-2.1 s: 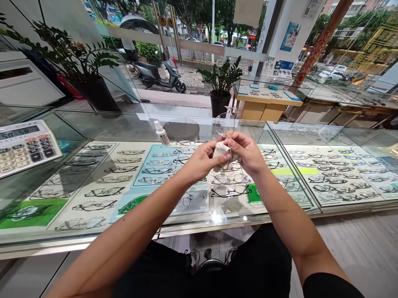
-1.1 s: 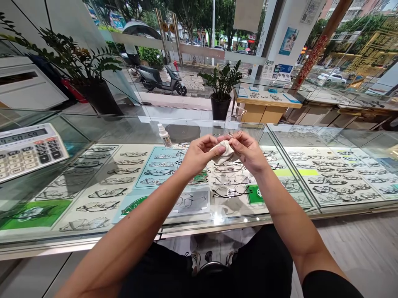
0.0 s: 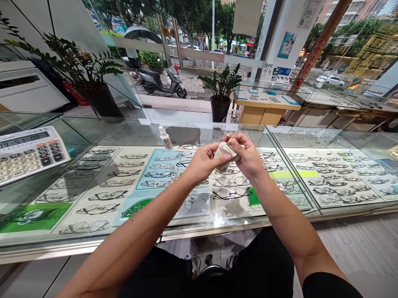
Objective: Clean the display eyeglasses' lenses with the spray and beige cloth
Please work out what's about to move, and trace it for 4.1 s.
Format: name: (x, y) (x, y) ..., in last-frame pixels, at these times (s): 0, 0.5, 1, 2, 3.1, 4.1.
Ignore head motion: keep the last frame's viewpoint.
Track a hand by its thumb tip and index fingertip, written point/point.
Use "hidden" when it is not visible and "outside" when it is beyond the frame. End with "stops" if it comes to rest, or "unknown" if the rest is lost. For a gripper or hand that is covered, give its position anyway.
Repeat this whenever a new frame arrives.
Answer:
clear pink-framed eyeglasses: (228, 137) (229, 138) (227, 138) (215, 144) (216, 153) (230, 97)
beige cleaning cloth: (225, 154) (223, 155) (223, 154) (213, 143) (212, 147) (220, 83)
left hand: (236, 160)/(230, 153) (229, 148)/(226, 155) (232, 150)/(227, 152) (212, 134)/(216, 141) (217, 139)/(215, 144) (247, 75)/(232, 75)
right hand: (231, 140)/(232, 143) (230, 143)/(230, 144) (229, 143)/(230, 146) (220, 151)/(223, 154) (215, 159)/(215, 160) (234, 99)/(238, 106)

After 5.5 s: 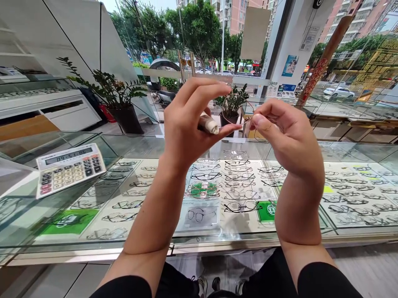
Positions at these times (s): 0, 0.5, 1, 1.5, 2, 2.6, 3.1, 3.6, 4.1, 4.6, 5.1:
clear pink-framed eyeglasses: (244, 112) (230, 87) (234, 84) (232, 87) (233, 84) (233, 86) (235, 86) (239, 87) (238, 87) (234, 84) (231, 86)
beige cleaning cloth: (209, 125) (183, 112) (179, 108) (179, 106) (183, 108) (185, 110) (185, 108) (189, 107) (189, 107) (188, 109) (187, 110)
left hand: (243, 133)/(229, 91) (223, 104)/(200, 59) (221, 106)/(197, 78) (214, 113)/(192, 74) (221, 106)/(196, 75) (222, 107)/(197, 69) (220, 103)/(201, 67) (220, 105)/(205, 84) (218, 104)/(203, 84) (222, 101)/(199, 77) (222, 102)/(197, 78)
right hand: (252, 114)/(253, 126) (262, 117)/(274, 79) (258, 112)/(275, 74) (257, 108)/(266, 85) (257, 105)/(278, 92) (259, 103)/(273, 91) (257, 104)/(273, 92) (257, 104)/(279, 83) (251, 106)/(275, 87) (252, 106)/(270, 88) (252, 107)/(267, 90)

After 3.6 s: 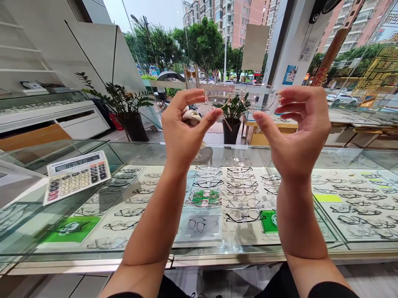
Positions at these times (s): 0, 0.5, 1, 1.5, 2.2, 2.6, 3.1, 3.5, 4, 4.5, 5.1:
clear pink-framed eyeglasses: (239, 98) (238, 98) (234, 95) (231, 97) (231, 97) (232, 97) (234, 96) (236, 100) (236, 102) (242, 101) (255, 97)
beige cleaning cloth: (192, 117) (192, 117) (190, 119) (189, 120) (188, 117) (188, 117) (189, 120) (189, 121) (188, 122) (211, 142) (228, 165)
left hand: (221, 115)/(207, 95) (219, 113)/(205, 95) (223, 110)/(201, 89) (223, 112)/(199, 90) (220, 110)/(197, 91) (221, 110)/(200, 91) (220, 116)/(194, 84) (224, 112)/(200, 85) (227, 114)/(191, 93) (217, 101)/(201, 99) (235, 110)/(248, 121)
right hand: (256, 114)/(277, 93) (250, 115)/(273, 97) (252, 115)/(269, 98) (251, 116)/(265, 100) (252, 116)/(267, 97) (271, 105)/(270, 99) (275, 103)/(271, 99) (277, 103)/(278, 99) (276, 100)/(275, 101) (284, 97)/(271, 103) (251, 119)/(248, 116)

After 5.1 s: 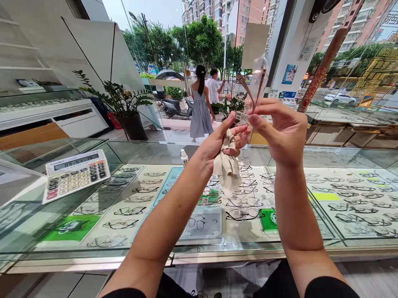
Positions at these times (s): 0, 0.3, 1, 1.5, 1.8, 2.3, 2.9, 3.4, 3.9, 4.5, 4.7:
clear pink-framed eyeglasses: (255, 96) (265, 90) (295, 187) (293, 200) hidden hidden hidden hidden hidden hidden hidden
beige cleaning cloth: (228, 164) (228, 169) (202, 140) (203, 140) (200, 133) (192, 135) (183, 129) (189, 133) (202, 149) (206, 145) (206, 145)
black thin-framed eyeglasses: hidden hidden hidden hidden hidden (284, 186) (282, 146) (228, 139) (230, 124) (236, 123) (235, 123)
left hand: (234, 109)/(248, 121) (248, 109)/(250, 129) (228, 123)/(222, 130) (231, 126)/(219, 134) (223, 127)/(214, 136) (221, 138)/(208, 137) (210, 134)/(203, 135) (213, 125)/(206, 136) (233, 128)/(226, 132) (239, 125)/(225, 129) (238, 125)/(225, 130)
right hand: (251, 118)/(248, 114) (260, 113)/(259, 113) (290, 185)/(290, 187) (287, 199)/(287, 202) (289, 200)/(289, 202) (286, 189)/(283, 190) (285, 150)/(284, 152) (239, 139)/(230, 140) (243, 135)/(227, 130) (235, 120)/(240, 123) (235, 122)/(237, 125)

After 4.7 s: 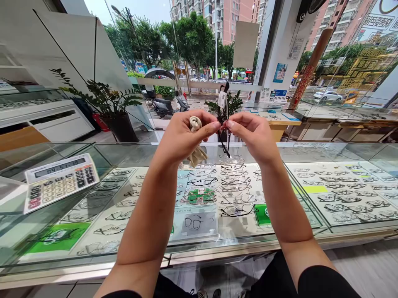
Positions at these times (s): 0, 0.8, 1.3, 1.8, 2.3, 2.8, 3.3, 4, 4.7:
beige cleaning cloth: (197, 145) (177, 119) (173, 118) (168, 120) (216, 141) (197, 140) (156, 180) (154, 183) (154, 183)
black thin-framed eyeglasses: (225, 123) (232, 126) (230, 127) (232, 121) (241, 109) (258, 97) (263, 99) (249, 122) (220, 159)
small white spray bottle: (181, 165) (181, 165) (181, 165) (181, 165) (181, 165) (181, 165) (181, 165) (178, 162) (199, 165)
left hand: (227, 125)/(215, 129) (199, 113)/(195, 114) (202, 107)/(197, 119) (199, 110)/(198, 116) (227, 141)/(233, 136) (218, 133)/(216, 122) (165, 158)/(163, 157) (186, 161)/(181, 159) (196, 147)/(203, 168)
right hand: (224, 122)/(227, 125) (229, 125)/(230, 130) (227, 125)/(229, 130) (232, 118)/(235, 126) (248, 108)/(243, 114) (267, 98)/(260, 104) (272, 95)/(264, 106) (254, 122)/(252, 126) (220, 161)/(222, 162)

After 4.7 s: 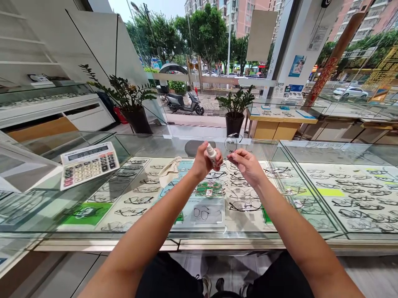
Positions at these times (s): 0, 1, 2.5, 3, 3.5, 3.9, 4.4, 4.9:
beige cleaning cloth: (169, 171) (169, 171) (169, 171) (169, 163) (167, 145) (208, 132) (226, 134) (203, 120)
black thin-framed eyeglasses: (232, 152) (233, 154) (236, 150) (237, 151) (243, 141) (268, 94) (250, 101) (242, 108)
small white spray bottle: (213, 156) (220, 164) (189, 151) stops
left hand: (208, 138)/(214, 160) (230, 162)/(219, 168) (176, 146)/(177, 146) unknown
right hand: (232, 154)/(234, 156) (232, 153)/(235, 155) (235, 152)/(237, 154) (235, 152)/(238, 153) (243, 142)/(246, 145) (267, 89)/(267, 100) (251, 93)/(252, 104) (244, 99)/(243, 109)

